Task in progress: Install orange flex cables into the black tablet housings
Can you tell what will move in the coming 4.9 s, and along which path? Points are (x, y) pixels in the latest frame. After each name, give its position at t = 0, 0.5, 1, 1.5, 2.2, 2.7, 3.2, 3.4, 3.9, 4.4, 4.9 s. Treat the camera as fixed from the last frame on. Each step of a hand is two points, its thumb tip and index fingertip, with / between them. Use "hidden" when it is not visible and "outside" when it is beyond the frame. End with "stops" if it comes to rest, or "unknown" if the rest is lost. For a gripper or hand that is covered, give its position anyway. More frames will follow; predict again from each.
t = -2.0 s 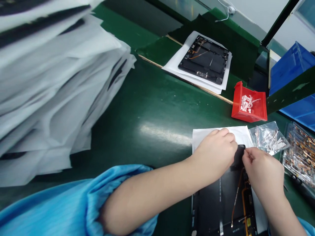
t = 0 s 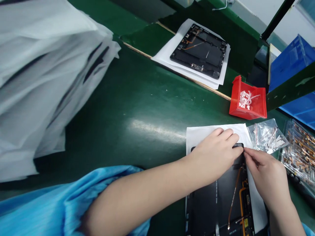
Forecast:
black tweezers: hidden hidden hidden hidden hidden hidden hidden hidden hidden (272, 175) (278, 166)
left hand: (234, 154)/(237, 152) (234, 155)/(234, 151) (231, 151)/(229, 151) (230, 149)/(227, 151) (227, 149)/(225, 151) (228, 150)/(223, 153) (221, 154)/(224, 153) (222, 154)/(225, 153) (223, 152)/(224, 154) (223, 151)/(224, 154) (222, 153)/(227, 154)
right hand: (249, 154)/(244, 151) (249, 155)/(245, 152) (248, 156)/(243, 151) (248, 156)/(245, 151) (252, 155)/(248, 150) (247, 157)/(242, 150) (248, 156)/(244, 149) (257, 155)/(255, 147) (267, 172)/(266, 164) (277, 182)/(275, 178) (271, 172)/(271, 172)

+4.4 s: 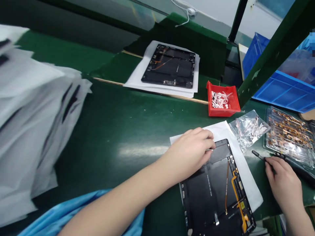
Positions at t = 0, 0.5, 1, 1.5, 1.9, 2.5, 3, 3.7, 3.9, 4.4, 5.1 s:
black tweezers: (263, 159) (260, 149) (238, 152) (237, 155) (236, 157) (237, 157) (237, 155) (236, 154) (236, 153) (234, 149) (233, 143)
left hand: (210, 150)/(212, 152) (208, 152)/(214, 152) (207, 153)/(213, 154) (207, 152)/(211, 154) (208, 152)/(211, 152) (208, 147)/(216, 146) (206, 150)/(215, 146) (206, 150)/(214, 145) (206, 149)/(214, 145) (203, 151)/(214, 146) (204, 152)/(214, 146)
right hand: (267, 164)/(267, 161) (255, 156)/(256, 156) (229, 154)/(232, 153) (228, 156)/(231, 156) (227, 157)/(228, 158) (228, 158)/(229, 159) (227, 158)/(229, 159) (227, 155)/(229, 157) (226, 155)/(229, 157) (223, 152)/(223, 153) (225, 146)/(223, 145)

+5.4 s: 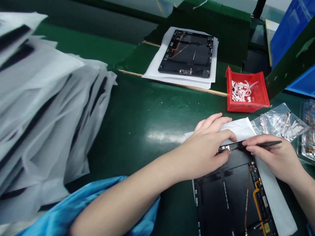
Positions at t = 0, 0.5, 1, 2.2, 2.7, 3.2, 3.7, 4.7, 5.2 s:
black tweezers: (258, 146) (260, 145) (262, 144) (269, 141) stops
right hand: (248, 148)/(246, 146) (249, 148)/(247, 146) (251, 146)/(249, 145) (256, 144)/(255, 143) stops

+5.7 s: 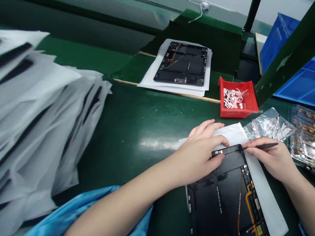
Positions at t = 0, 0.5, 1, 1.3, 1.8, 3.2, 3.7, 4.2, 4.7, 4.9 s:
black tweezers: (259, 146) (259, 147) (259, 147) (259, 147) (260, 153) stops
left hand: (218, 155)/(226, 150) (218, 154)/(227, 150) (223, 155)/(230, 156) (227, 156)/(230, 157) stops
right hand: (247, 149)/(246, 148) (247, 150)/(246, 148) (247, 150)/(246, 148) (247, 151)/(246, 149) (246, 157)/(246, 153) (245, 156)/(243, 154) stops

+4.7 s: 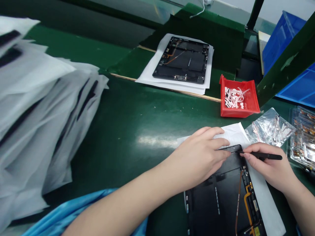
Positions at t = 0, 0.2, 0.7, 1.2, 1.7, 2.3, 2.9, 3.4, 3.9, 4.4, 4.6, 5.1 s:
black tweezers: (260, 155) (260, 155) (260, 155) (258, 156) (259, 154) (261, 152) (262, 152) (263, 151) (263, 150) (277, 149) (283, 141) (279, 151)
left hand: (226, 159)/(230, 159) (226, 158)/(230, 158) (226, 158)/(230, 158) (226, 158)/(228, 159) (226, 158)/(229, 158) (225, 158)/(229, 159) (226, 158)/(230, 158) (225, 158)/(229, 158) (225, 158)/(229, 158) (223, 149)/(227, 145) (217, 137)/(215, 129) (218, 135)/(210, 139)
right hand: (244, 156)/(242, 155) (245, 156)/(243, 155) (244, 156)/(242, 155) (243, 157)/(241, 155) (244, 154)/(242, 154) (246, 153)/(244, 153) (247, 153)/(244, 153) (247, 151)/(245, 153) (248, 150)/(246, 152) (261, 146)/(259, 153) (272, 145)/(279, 161) (267, 154)/(266, 160)

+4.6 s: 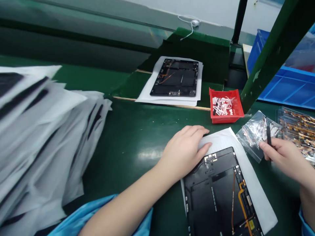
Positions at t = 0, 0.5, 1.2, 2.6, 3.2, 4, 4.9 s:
black tablet housing with orange flex cables: (218, 196) (218, 196) (221, 202) (220, 190) (223, 189) (184, 188) hidden
white protective sheet: (221, 187) (221, 187) (223, 189) (222, 180) (224, 187) (187, 186) hidden
black tweezers: (269, 139) (267, 148) stops
left hand: (210, 143)/(208, 135) (210, 141)/(204, 145) (207, 136)/(204, 142) (206, 142)/(201, 147) (208, 144)/(202, 152) (118, 151)/(153, 141) unknown
right hand: (259, 144)/(268, 158) (256, 153)/(258, 159) (240, 167)/(238, 163) (237, 164)/(232, 157) (234, 147)/(230, 142) (246, 145)/(230, 152) (240, 144)/(228, 143)

